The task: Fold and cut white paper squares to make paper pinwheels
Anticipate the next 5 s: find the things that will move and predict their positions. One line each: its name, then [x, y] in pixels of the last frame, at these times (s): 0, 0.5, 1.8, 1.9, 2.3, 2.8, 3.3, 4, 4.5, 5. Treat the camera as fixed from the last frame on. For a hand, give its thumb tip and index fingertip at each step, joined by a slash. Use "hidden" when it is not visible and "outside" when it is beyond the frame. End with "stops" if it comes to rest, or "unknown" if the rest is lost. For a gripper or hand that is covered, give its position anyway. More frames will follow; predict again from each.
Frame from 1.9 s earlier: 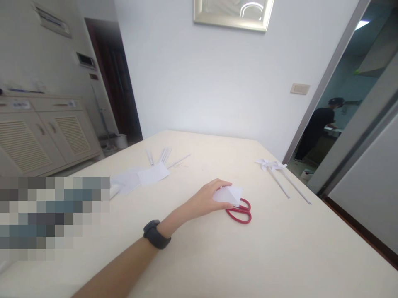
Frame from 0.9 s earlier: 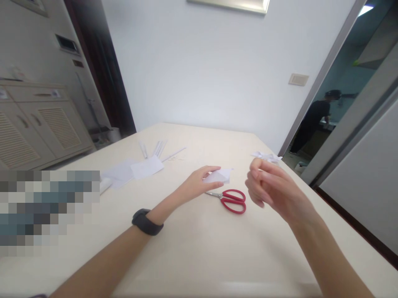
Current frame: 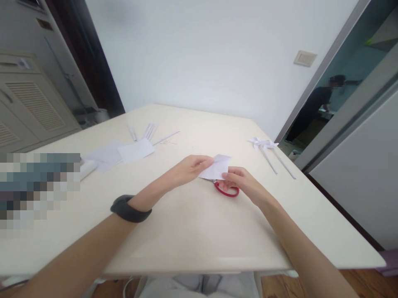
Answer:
white paper square: [216, 168] [216, 167] [213, 171] [212, 173] [215, 175] [217, 174] [217, 174] [217, 177] [220, 182] [219, 180]
left hand: [217, 161]/[215, 174] [212, 166]/[218, 166] [213, 173]/[213, 158] [214, 176]/[217, 165] [214, 183]/[221, 175] [212, 184]/[213, 179] [211, 189]/[215, 182] [212, 185]/[211, 182] [213, 186]/[212, 184] [207, 176]/[207, 169]
right hand: [221, 175]/[220, 183] [223, 175]/[218, 168] [230, 175]/[216, 162] [223, 173]/[219, 162] [219, 178]/[219, 178] [220, 175]/[222, 176] [220, 175]/[223, 178] [221, 172]/[223, 176] [219, 178]/[224, 180] [221, 175]/[218, 173]

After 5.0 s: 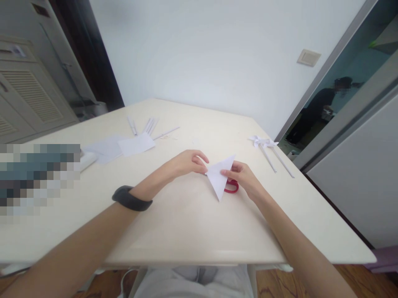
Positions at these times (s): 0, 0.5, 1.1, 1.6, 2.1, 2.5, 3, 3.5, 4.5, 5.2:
white paper square: [219, 175] [220, 176] [219, 177] [217, 175] [213, 171] [216, 168] [219, 162] [221, 162] [211, 178] [223, 154]
left hand: [208, 171]/[208, 165] [209, 174]/[210, 168] [209, 173]/[210, 168] [208, 168]/[213, 168] [208, 162]/[211, 161] [211, 156]/[211, 157] [210, 152]/[211, 152] [220, 160]/[224, 161] [216, 168]/[218, 176] [201, 136]/[221, 163]
right hand: [221, 171]/[218, 169] [221, 171]/[220, 170] [222, 167]/[220, 169] [227, 162]/[227, 172] [231, 159]/[231, 169] [218, 173]/[219, 186] [217, 174]/[218, 188] [211, 187]/[213, 200] [225, 179]/[231, 190] [236, 164]/[242, 179]

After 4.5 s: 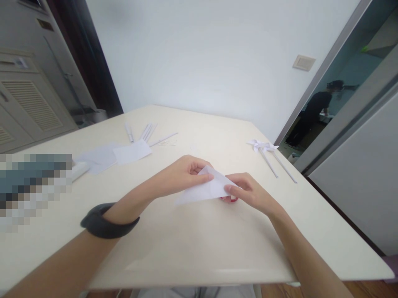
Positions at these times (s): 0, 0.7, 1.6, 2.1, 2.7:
white paper square: [208, 187] [221, 161] [214, 160] [204, 159] [193, 154]
left hand: [214, 176]/[216, 185] [197, 143]/[219, 172] [228, 187]/[227, 197] [228, 187]/[226, 196] [226, 182]/[227, 193]
right hand: [224, 188]/[231, 200] [234, 172]/[242, 188] [225, 181]/[225, 200] [226, 172]/[228, 194] [224, 189]/[225, 196]

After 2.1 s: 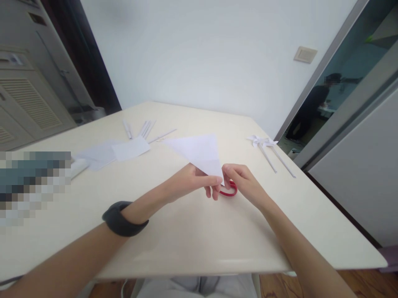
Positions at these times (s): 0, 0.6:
white paper square: [201, 153] [189, 149]
right hand: [223, 167]/[226, 188] [222, 184]/[223, 191]

